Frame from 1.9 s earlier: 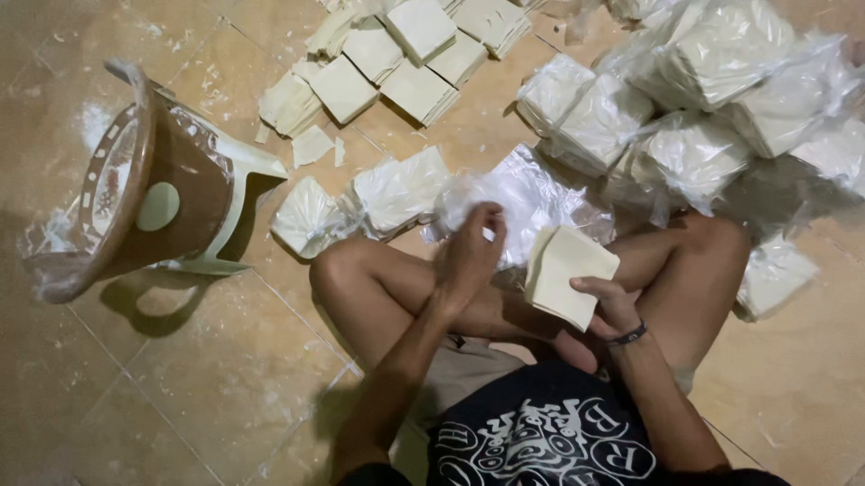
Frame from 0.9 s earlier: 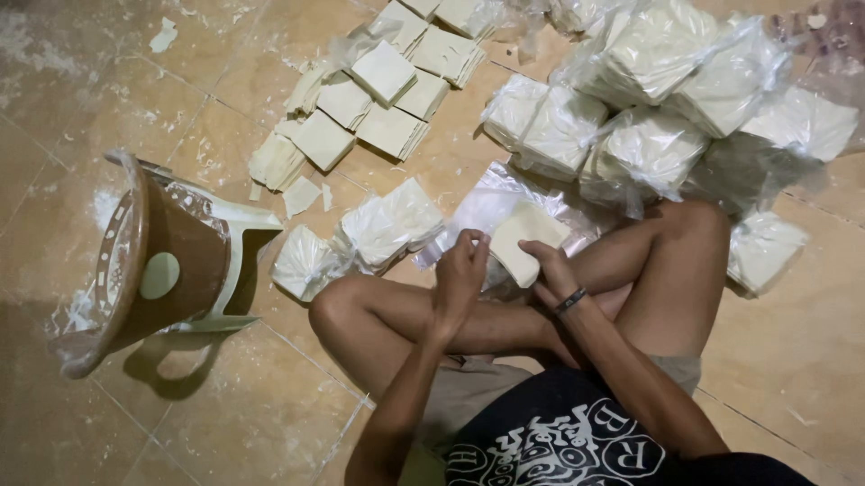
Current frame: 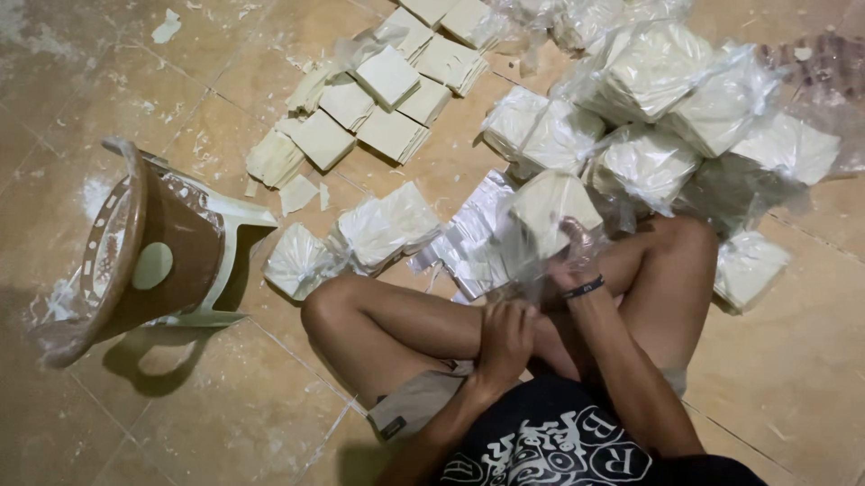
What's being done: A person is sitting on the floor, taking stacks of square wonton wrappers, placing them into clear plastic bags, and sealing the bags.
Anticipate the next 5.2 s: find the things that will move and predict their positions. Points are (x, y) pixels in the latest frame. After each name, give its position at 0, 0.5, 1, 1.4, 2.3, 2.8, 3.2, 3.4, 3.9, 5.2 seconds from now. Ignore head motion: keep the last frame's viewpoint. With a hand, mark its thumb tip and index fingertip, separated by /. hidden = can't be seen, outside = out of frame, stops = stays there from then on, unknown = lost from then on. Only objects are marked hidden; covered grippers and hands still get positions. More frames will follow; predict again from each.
stack of square wonton wrappers: (551, 213) (549, 242) (509, 227) (500, 238) (514, 225) (508, 221) (516, 212) stops
clear plastic bag: (549, 229) (549, 253) (508, 234) (502, 244) (513, 239) (508, 230) (524, 224) (522, 223) (516, 217) (517, 217)
left hand: (536, 308)/(531, 314) (487, 256)/(500, 273) (598, 270)/(575, 217) (569, 229)/(568, 231) (531, 304)/(517, 277) (522, 277)/(521, 280) (526, 273)/(522, 274) (525, 277)/(520, 280) (520, 242)/(522, 239) (511, 214)/(503, 210)
right hand: (552, 223)/(552, 213) (537, 242)/(531, 239) (528, 252)/(525, 255) (511, 240)/(506, 239) (529, 210)/(516, 211) (518, 220)/(521, 221) (549, 240)/(587, 207) (564, 240)/(567, 239) (526, 221)/(520, 199) (523, 216)/(527, 208)

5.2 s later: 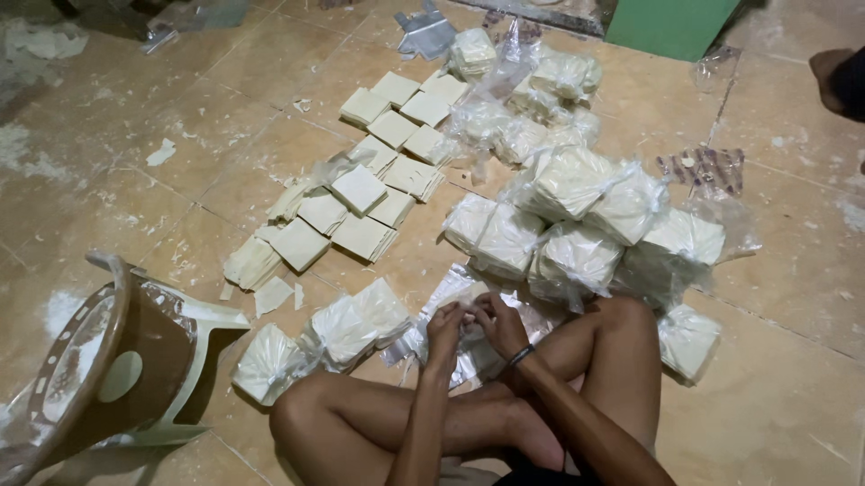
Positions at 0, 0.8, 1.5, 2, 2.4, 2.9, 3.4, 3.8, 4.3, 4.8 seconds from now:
left hand: (464, 307)/(458, 303) (470, 302)/(474, 303) (476, 300)/(477, 307) (463, 305)/(465, 308) (465, 315)/(469, 320) (453, 341)/(453, 346) (454, 327)/(460, 331) (486, 328)/(460, 302) (481, 340)/(473, 291) (483, 335)/(475, 291)
right hand: (473, 309)/(476, 301) (480, 292)/(480, 290) (474, 318)/(484, 304) (478, 314)/(476, 313) (484, 300)/(486, 299) (500, 285)/(499, 286) (495, 291)/(497, 289) (491, 298)/(493, 292) (484, 300)/(489, 290) (484, 309)/(490, 301)

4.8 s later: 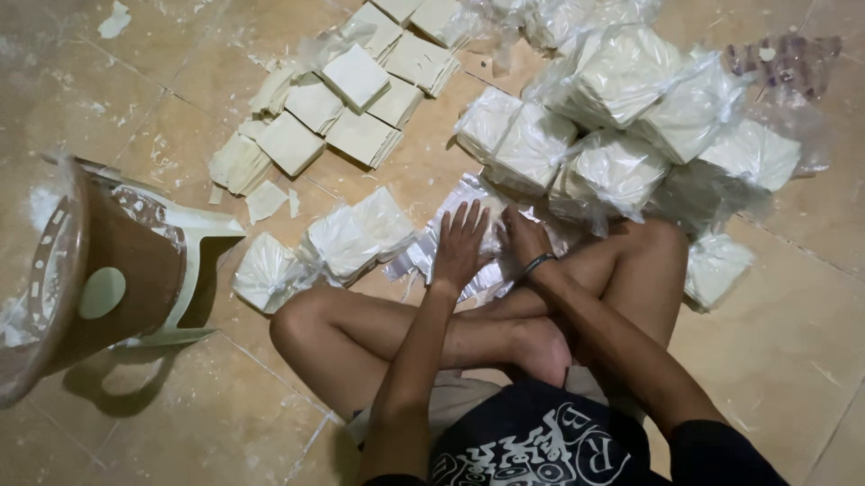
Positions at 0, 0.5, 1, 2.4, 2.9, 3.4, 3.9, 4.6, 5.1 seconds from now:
stack of square wonton wrappers: (484, 229) (481, 234) (479, 228) (476, 231) (470, 235) (476, 234) (477, 235) (466, 237) (474, 232)
left hand: (494, 258)/(489, 211) (492, 253)/(490, 210) (491, 249)/(491, 212) (477, 268)/(463, 257) (478, 258)/(471, 276) (464, 270)/(466, 289) (474, 234)/(482, 238) (477, 239)/(488, 239) (478, 235)/(487, 231)
right hand: (497, 228)/(504, 220) (497, 236)/(502, 226) (493, 239)/(498, 226) (508, 219)/(514, 222) (496, 222)/(501, 238) (512, 213)/(514, 226) (501, 223)/(506, 240) (481, 216)/(485, 203) (487, 228)/(487, 231)

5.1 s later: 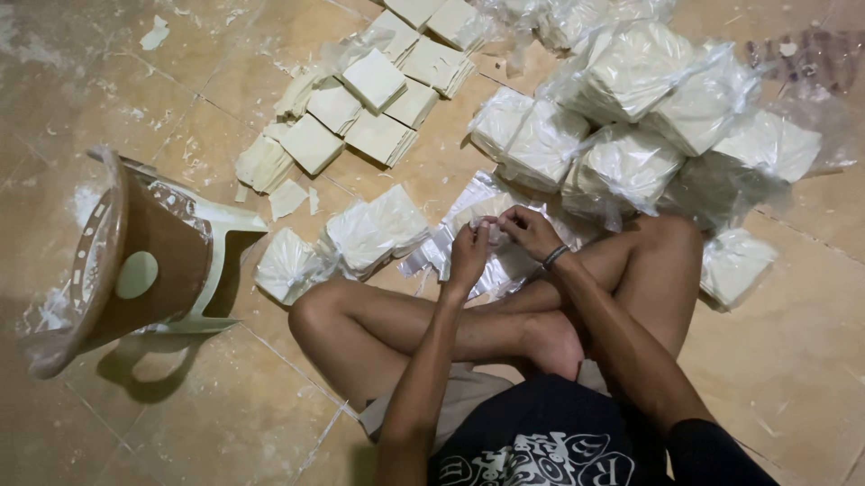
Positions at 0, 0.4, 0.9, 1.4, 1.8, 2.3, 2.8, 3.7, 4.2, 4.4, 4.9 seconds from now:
left hand: (488, 223)/(498, 221) (482, 230)/(492, 231) (479, 227)/(491, 229) (484, 239)/(492, 238) (501, 248)/(501, 251) (518, 285)/(505, 268) (492, 246)/(491, 243) (506, 242)/(486, 246) (480, 244)/(463, 236) (484, 232)/(462, 237) (485, 244)/(459, 232)
right hand: (498, 219)/(498, 222) (507, 209)/(506, 214) (494, 243)/(497, 240) (500, 241)/(503, 238) (500, 245)/(501, 242) (495, 243)/(496, 244) (491, 242)/(491, 242) (499, 245)/(497, 244) (518, 220)/(524, 218) (500, 207)/(520, 213) (489, 221)/(509, 202)

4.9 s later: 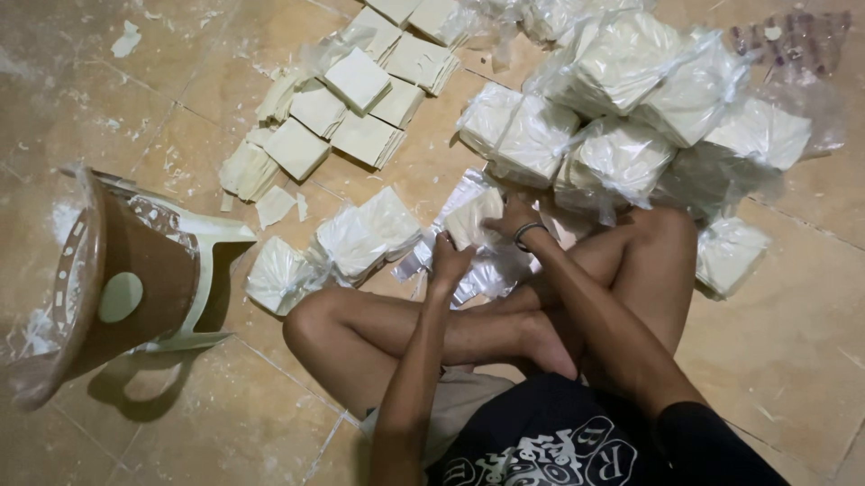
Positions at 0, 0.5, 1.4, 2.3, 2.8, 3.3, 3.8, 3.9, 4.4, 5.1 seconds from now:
stack of square wonton wrappers: (474, 217) (477, 210) (751, 254) (738, 245) stops
clear plastic bag: (474, 220) (478, 214) (746, 255) (738, 245) stops
clear plastic bag: hidden hidden (494, 234) (494, 234) (474, 226) (487, 234) (486, 233) (464, 222) (451, 195) (498, 257)
left hand: (479, 246)/(451, 235) (482, 216)/(462, 224) (816, 226)/(764, 197) (674, 243)/(672, 237) (469, 274)/(466, 268) (475, 238)/(460, 218) (455, 221)/(459, 226) (432, 209)/(441, 214) (398, 196)/(384, 197) (499, 274)/(492, 252)
right hand: (481, 222)/(501, 202) (483, 230)/(493, 219) (777, 267)/(787, 238) (718, 236)/(738, 226) (503, 278)/(486, 250) (489, 226)/(483, 231) (516, 200)/(495, 197) (492, 216)/(478, 185) (492, 224)/(486, 248) (491, 225)/(526, 265)

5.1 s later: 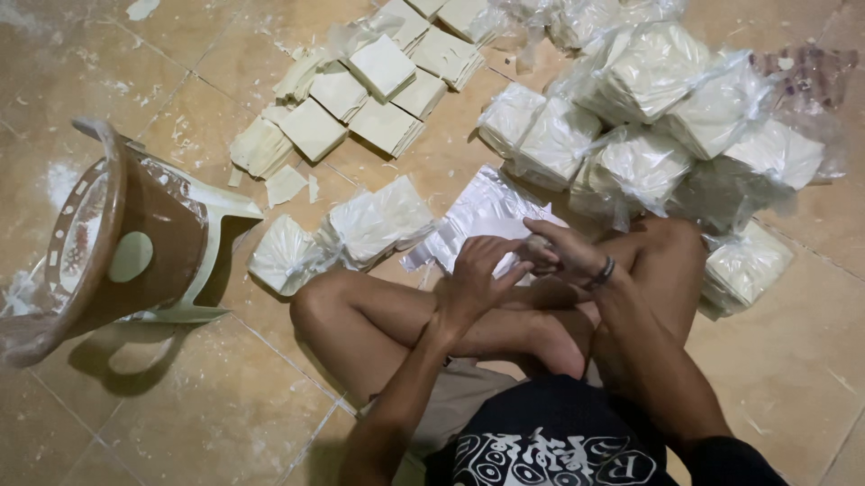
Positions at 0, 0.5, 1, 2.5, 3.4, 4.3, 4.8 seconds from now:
clear plastic bag: (524, 251) (522, 266) (519, 264) (528, 249) (527, 228) (529, 265) (529, 257)
left hand: (530, 266)/(524, 244) (514, 243)/(510, 251) (520, 244)/(513, 252) (529, 228)/(524, 225) (537, 236)/(534, 244) (514, 217)/(513, 238) (519, 221)/(524, 254)
right hand: (523, 217)/(555, 259) (540, 230)/(541, 236) (515, 233)/(513, 227) (534, 220)/(535, 220) (548, 214)/(553, 202) (516, 250)/(526, 223) (537, 228)/(534, 246)

